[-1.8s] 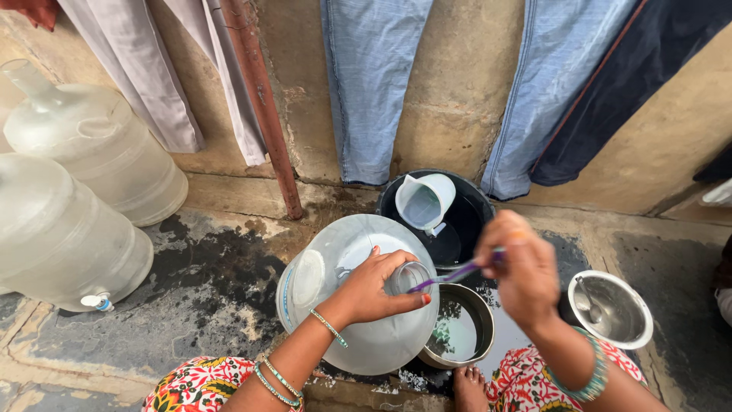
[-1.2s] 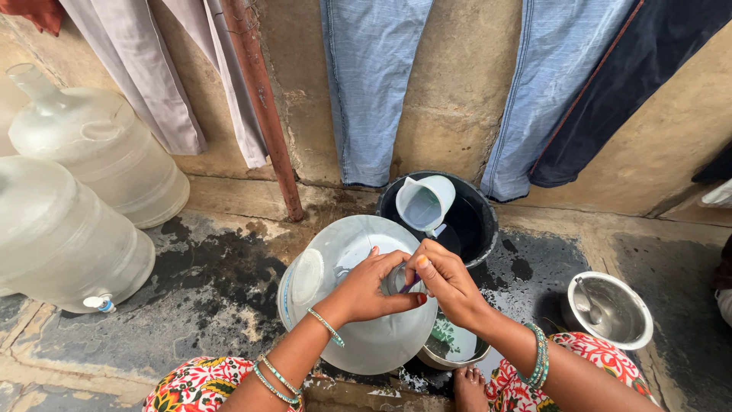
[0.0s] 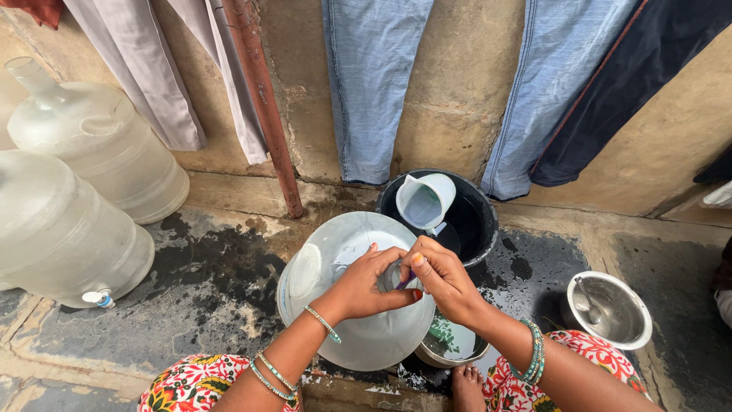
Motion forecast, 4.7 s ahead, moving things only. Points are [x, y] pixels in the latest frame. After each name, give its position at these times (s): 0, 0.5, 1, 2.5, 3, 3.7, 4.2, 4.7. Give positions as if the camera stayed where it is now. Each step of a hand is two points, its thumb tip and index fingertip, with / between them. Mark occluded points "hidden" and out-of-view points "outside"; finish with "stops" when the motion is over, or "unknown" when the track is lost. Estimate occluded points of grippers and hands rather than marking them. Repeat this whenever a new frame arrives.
purple toothbrush: [406, 280] [406, 280] [406, 281] [407, 278] [407, 269] [408, 258] [412, 238] [411, 241]
left hand: [418, 300]/[410, 271] [418, 300]/[407, 273] [417, 301]/[408, 273] [416, 297]/[409, 267] [407, 297]/[404, 258] [415, 288]/[401, 262] [413, 269]/[396, 243] [412, 271]/[394, 242]
right hand: [415, 257]/[407, 276] [414, 257]/[407, 275] [410, 261]/[407, 278] [408, 266]/[408, 265] [405, 288]/[409, 276] [422, 232]/[409, 251] [437, 221]/[416, 230] [431, 226]/[413, 232]

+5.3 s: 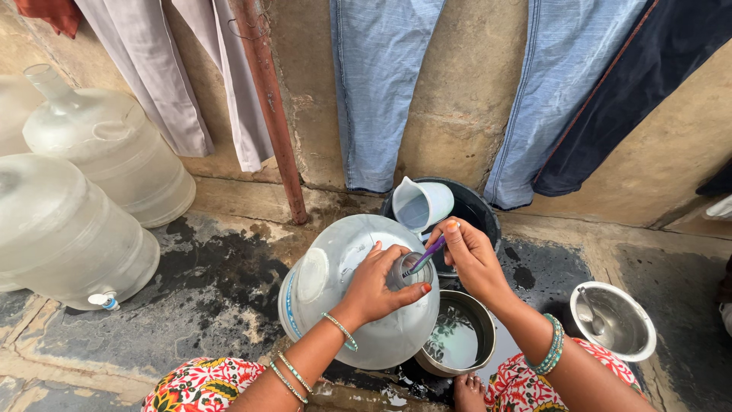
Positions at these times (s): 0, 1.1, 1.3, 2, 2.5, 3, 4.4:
purple toothbrush: [428, 254] [420, 272] stops
right hand: [449, 223]/[432, 242] [427, 247]/[422, 262] [427, 248]/[423, 263] [428, 246]/[422, 262] [426, 247]/[419, 262] [421, 249]/[416, 262] [428, 252]/[421, 262]

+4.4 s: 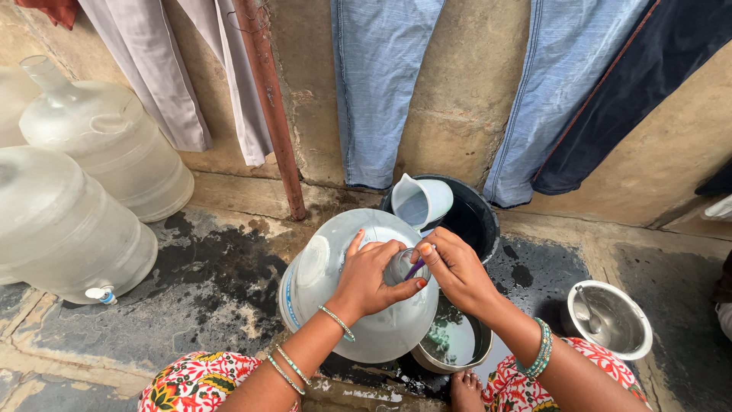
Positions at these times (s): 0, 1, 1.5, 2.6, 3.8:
large translucent water jug: [359, 286] [356, 288] [355, 286] [358, 284] [342, 277]
purple toothbrush: [416, 267] [413, 269] [410, 268] [487, 256] hidden
left hand: [424, 288]/[403, 255] [425, 289]/[404, 256] [422, 282]/[403, 257] [431, 281]/[404, 245] [424, 257]/[392, 224]
right hand: [423, 247]/[417, 258] [416, 252]/[415, 259] [411, 255]/[411, 259] [565, 237]/[539, 244] [584, 366]/[579, 323]

